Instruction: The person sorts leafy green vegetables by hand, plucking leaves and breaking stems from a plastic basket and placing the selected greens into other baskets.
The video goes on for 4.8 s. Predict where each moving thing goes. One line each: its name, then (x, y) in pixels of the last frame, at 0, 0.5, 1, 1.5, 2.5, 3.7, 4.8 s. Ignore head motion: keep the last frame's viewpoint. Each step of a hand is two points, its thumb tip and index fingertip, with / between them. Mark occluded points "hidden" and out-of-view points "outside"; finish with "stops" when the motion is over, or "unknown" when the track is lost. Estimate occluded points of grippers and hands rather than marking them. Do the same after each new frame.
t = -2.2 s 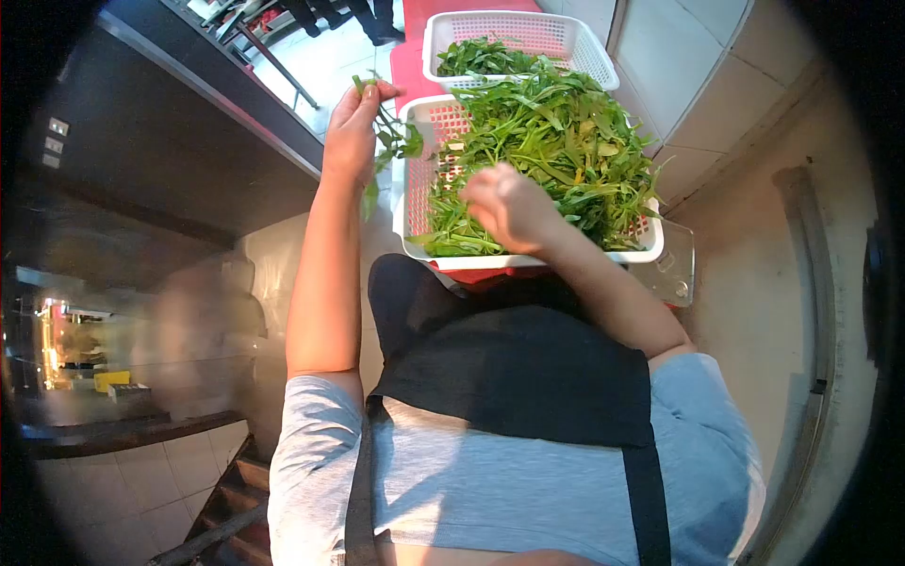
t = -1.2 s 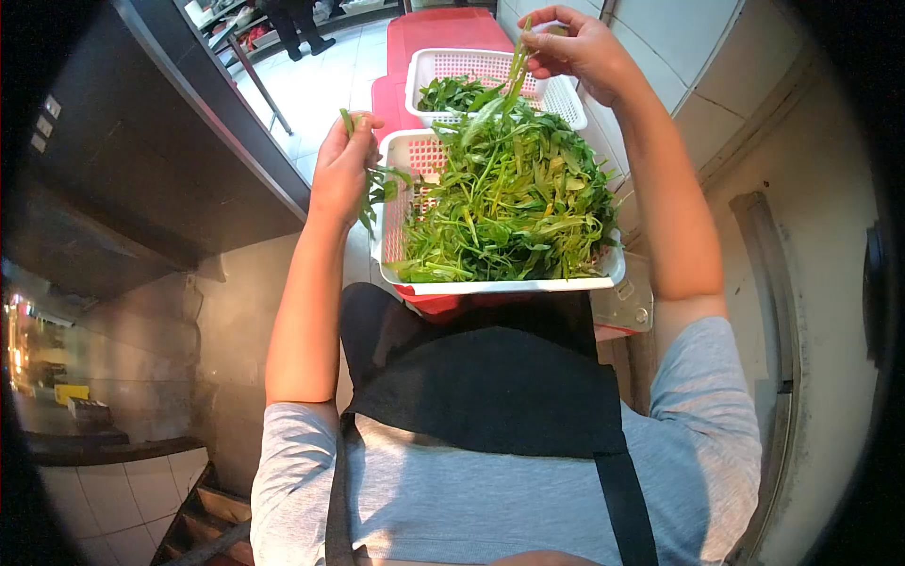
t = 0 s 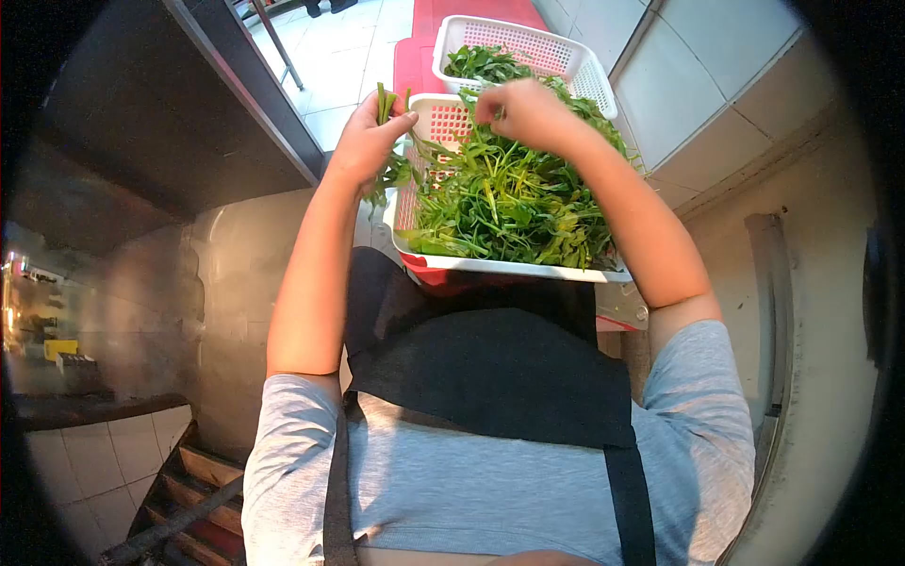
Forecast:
bunch of leafy green stems: (389, 149) (401, 153) (398, 133) (443, 91) (388, 183) (372, 146) (412, 176)
branched leafy green stalk: hidden (546, 80) (537, 63) (482, 86) hidden hidden hidden
left hand: (416, 114)/(407, 109) (403, 103)/(419, 102) (411, 84)/(421, 87) (490, 87)/(469, 73) (389, 141)/(399, 138) (399, 98)/(405, 95) (429, 128)/(436, 136)
right hand: (499, 129)/(486, 121) (552, 37)/(547, 34) (572, 5)/(562, 3) (486, 69)/(496, 74) (485, 160)/(479, 164) (523, 51)/(511, 46) (536, 142)/(527, 126)

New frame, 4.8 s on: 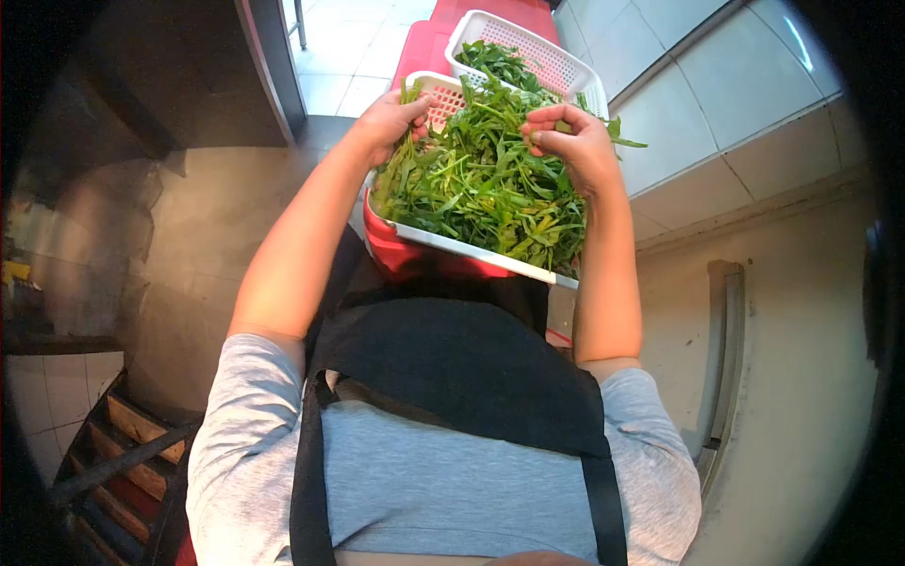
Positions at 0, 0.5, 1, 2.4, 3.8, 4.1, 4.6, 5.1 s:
bunch of leafy green stems: (404, 141) (427, 175) (432, 141) (430, 114) (487, 123) (462, 107) (507, 130) (536, 138)
left hand: (435, 98)/(438, 108) (450, 161)/(440, 143) (461, 94)/(475, 101) (474, 95)/(466, 76) (517, 88)/(514, 91) (483, 68)/(481, 69) (553, 117)/(546, 113) (569, 124)/(563, 115)
right hand: (538, 135)/(533, 118) (559, 175)/(558, 165) (485, 104)/(486, 97) (588, 11)/(577, 3) (628, 125)/(627, 121) (625, 122)/(631, 114) (568, 95)/(561, 76) (592, 114)/(591, 109)

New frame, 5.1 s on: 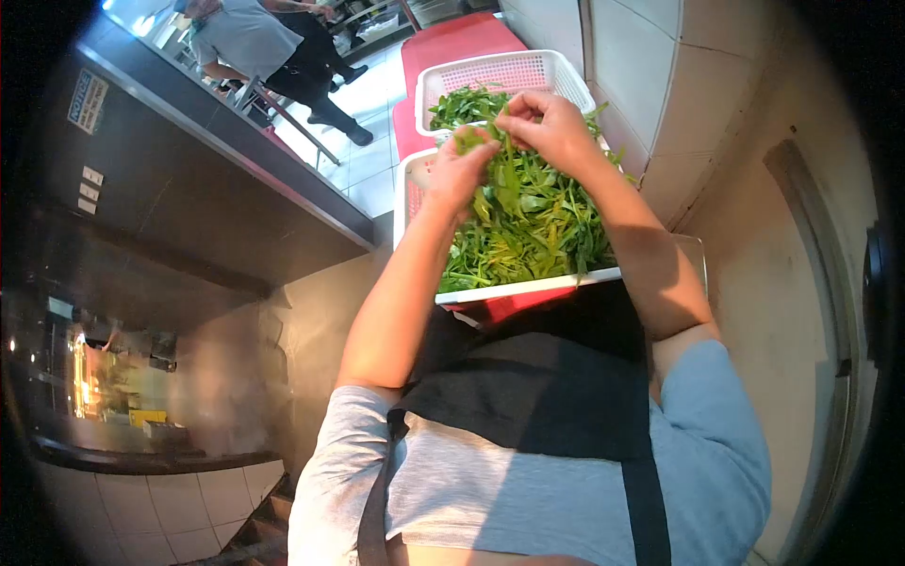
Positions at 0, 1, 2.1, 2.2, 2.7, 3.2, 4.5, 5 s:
bunch of leafy green stems: (479, 175) (497, 152) (363, 247) (369, 239) (362, 206) (372, 173) (337, 238) (324, 257)
thick leafy green stalk: hidden hidden hidden hidden (435, 97) (432, 122) hidden hidden
left hand: (496, 144)/(488, 140) (531, 133)/(519, 117) (325, 207)/(330, 205) (339, 208)/(346, 205) (350, 176)/(358, 173) (369, 135)/(371, 125) (301, 212)/(307, 206) (287, 239)/(293, 236)
right hand: (501, 124)/(504, 117) (584, 95)/(568, 81) (439, 216)/(411, 210) (432, 190)/(423, 188) (459, 92)/(464, 87) (449, 131)/(446, 135) (424, 155)/(425, 136) (430, 244)/(432, 237)

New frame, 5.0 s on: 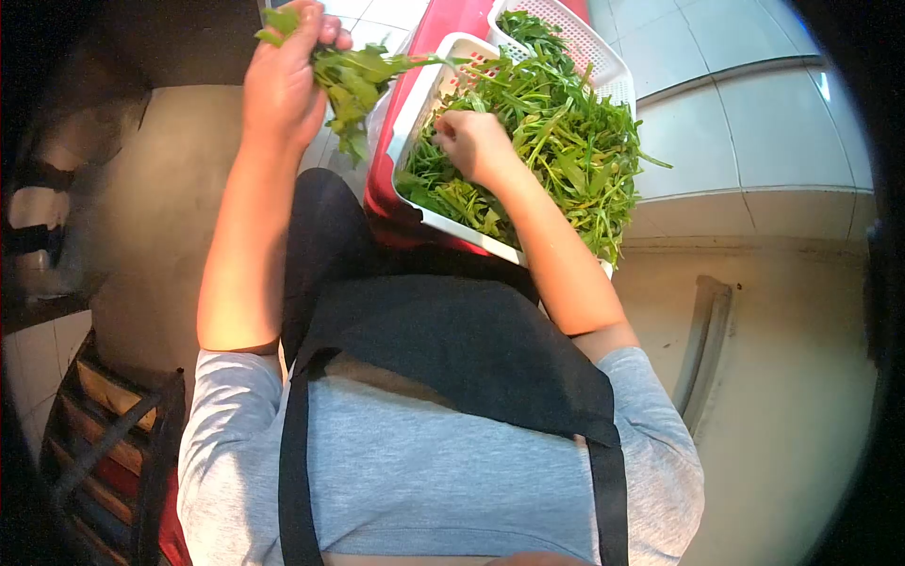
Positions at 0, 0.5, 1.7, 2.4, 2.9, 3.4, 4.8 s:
bunch of leafy green stems: (342, 78) (375, 85) (506, 136) (514, 149) (513, 157) (478, 134) (449, 113)
left hand: (309, 11)/(321, 14) (356, 9)/(364, 11) (574, 170)/(570, 143) (553, 134)/(547, 126) (544, 134)/(543, 125) (502, 102)/(499, 96) (467, 58)/(479, 53)
right hand: (438, 143)/(442, 136) (573, 82)/(589, 48) (582, 172)/(604, 147) (581, 134)/(579, 111) (576, 126)/(574, 113) (577, 134)/(575, 115) (613, 125)/(625, 107)

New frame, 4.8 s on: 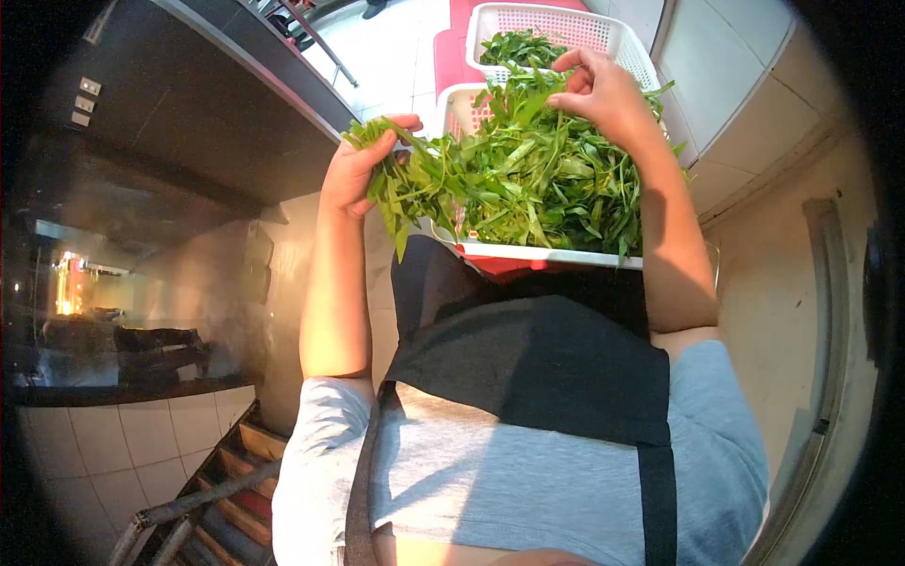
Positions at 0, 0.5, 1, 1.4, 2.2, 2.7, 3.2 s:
bunch of leafy green stems: (410, 173) (475, 174) (467, 177) (469, 172) (477, 175) (473, 171) (468, 168)
left hand: (390, 134)/(408, 120) (458, 114)/(470, 110) (447, 121)/(453, 115) (437, 115)/(442, 117) (464, 121)/(473, 116) (436, 107)/(454, 116) (414, 110)/(448, 115)
right hand: (556, 96)/(559, 72) (475, 115)/(478, 100) (481, 149)/(488, 134) (526, 139)/(526, 128) (482, 132)/(481, 122) (518, 163)/(514, 149) (559, 101)/(562, 86)

